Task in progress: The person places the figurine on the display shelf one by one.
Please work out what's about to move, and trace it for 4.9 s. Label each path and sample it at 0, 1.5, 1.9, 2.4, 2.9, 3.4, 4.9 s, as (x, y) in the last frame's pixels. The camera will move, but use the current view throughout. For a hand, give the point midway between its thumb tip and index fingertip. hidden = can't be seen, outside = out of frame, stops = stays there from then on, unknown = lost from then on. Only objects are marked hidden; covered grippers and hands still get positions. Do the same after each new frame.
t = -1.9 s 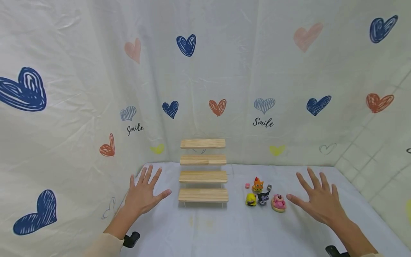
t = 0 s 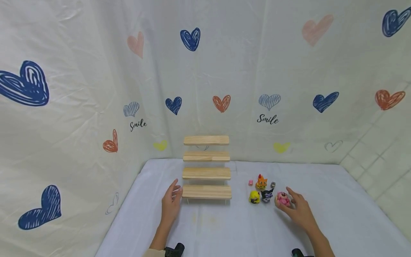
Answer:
pink bear figurine: (283, 199) (283, 200) (286, 200) (288, 198) (284, 193) (269, 186) (212, 175)
right hand: (288, 196) (289, 199) (292, 198) (293, 197) (289, 191) (272, 184) (215, 174)

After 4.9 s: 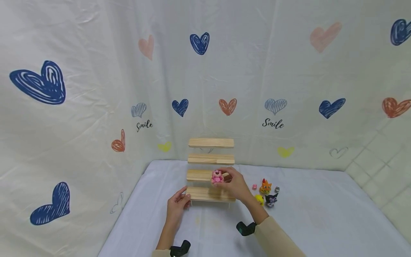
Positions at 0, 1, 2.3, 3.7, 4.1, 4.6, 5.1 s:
pink bear figurine: (217, 178) (198, 174) (195, 173) stops
right hand: (220, 177) (202, 173) (200, 172) (210, 179) (232, 188) (256, 184) (274, 182)

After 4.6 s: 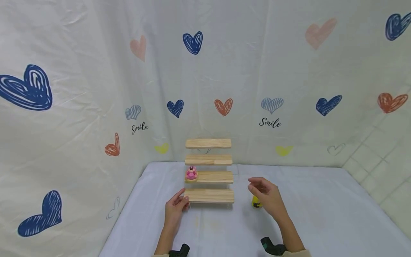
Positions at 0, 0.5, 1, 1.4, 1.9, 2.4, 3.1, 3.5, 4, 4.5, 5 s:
black and purple Kuromi figurine: (269, 201) (269, 201) (269, 201) (269, 201) (269, 201) (269, 201) (272, 197) (272, 194) (265, 190) (258, 188) (245, 190)
right hand: (254, 184) (271, 181) (278, 182) (284, 186) (277, 196) (276, 197) (279, 194) (279, 190) (274, 186) (266, 185) (253, 188)

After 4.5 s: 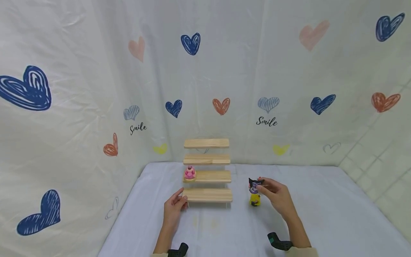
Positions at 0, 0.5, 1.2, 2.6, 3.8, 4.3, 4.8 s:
black and purple Kuromi figurine: (255, 186) (242, 188) (227, 187) (210, 172) stops
right hand: (264, 183) (250, 186) (234, 186) (216, 169) stops

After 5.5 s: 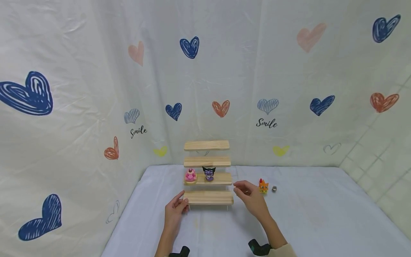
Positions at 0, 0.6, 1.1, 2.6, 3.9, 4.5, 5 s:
yellow figurine with dark base: (256, 201) (256, 201) (256, 201) (256, 201) (258, 198) (257, 194) (255, 191)
right hand: (240, 188) (263, 186) (270, 186) (261, 200) (264, 195) (264, 191) (260, 189)

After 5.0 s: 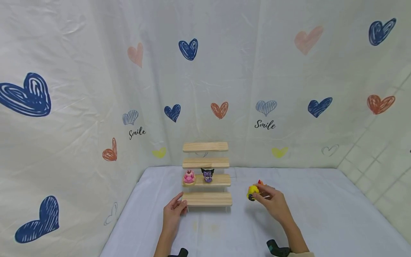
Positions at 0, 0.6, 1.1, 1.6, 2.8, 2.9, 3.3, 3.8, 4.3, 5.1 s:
yellow figurine with dark base: (253, 193) (242, 192) (233, 190) (227, 181) (223, 175) stops
right hand: (259, 190) (248, 190) (239, 188) (233, 179) (229, 173) (229, 173) (229, 173) (229, 173) (235, 177) (265, 185)

